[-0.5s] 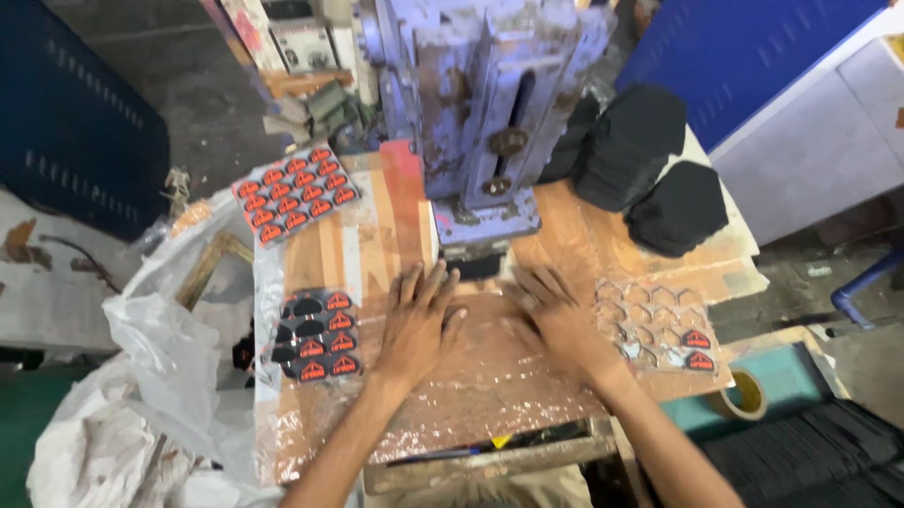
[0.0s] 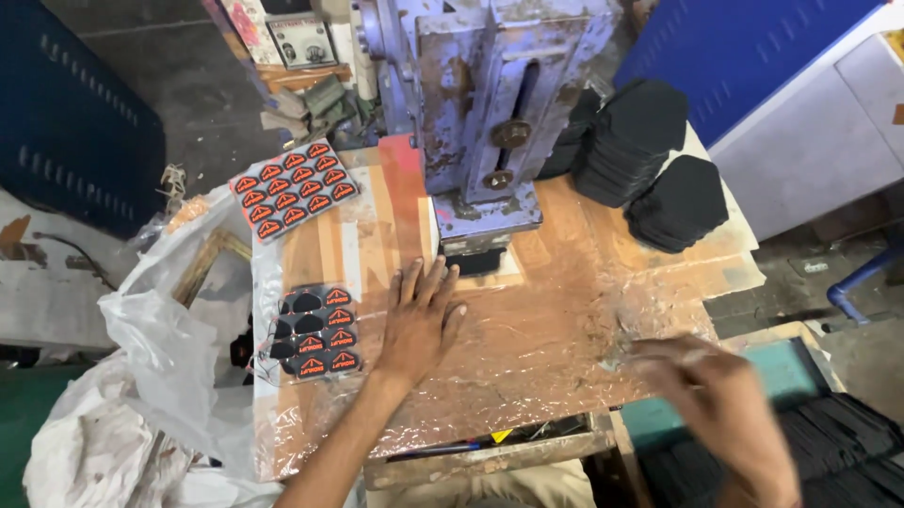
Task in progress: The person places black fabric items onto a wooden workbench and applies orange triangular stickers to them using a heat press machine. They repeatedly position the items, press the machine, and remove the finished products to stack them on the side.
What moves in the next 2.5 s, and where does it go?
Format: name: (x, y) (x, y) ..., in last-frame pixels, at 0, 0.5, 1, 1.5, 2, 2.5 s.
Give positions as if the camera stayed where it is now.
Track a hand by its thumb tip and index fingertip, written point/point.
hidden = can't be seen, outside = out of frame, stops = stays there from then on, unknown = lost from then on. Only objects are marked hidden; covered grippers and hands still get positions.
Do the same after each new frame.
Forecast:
clear plastic sheet with few orange stickers: (610, 336) (430, 244) stops
partly used sheet of black and orange stickers: (316, 333) (316, 333) (316, 333) (316, 333) (316, 333) (334, 388)
left hand: (464, 309)/(453, 269) (465, 315)/(454, 270) (468, 308)/(455, 265) (469, 307)/(455, 263) (422, 312)/(386, 274) (338, 392)/(316, 360)
right hand: (654, 369)/(647, 359) (492, 272)/(489, 253) (493, 268)/(495, 254) (494, 269)/(493, 252) (516, 293)/(510, 276) (464, 372)/(464, 345)

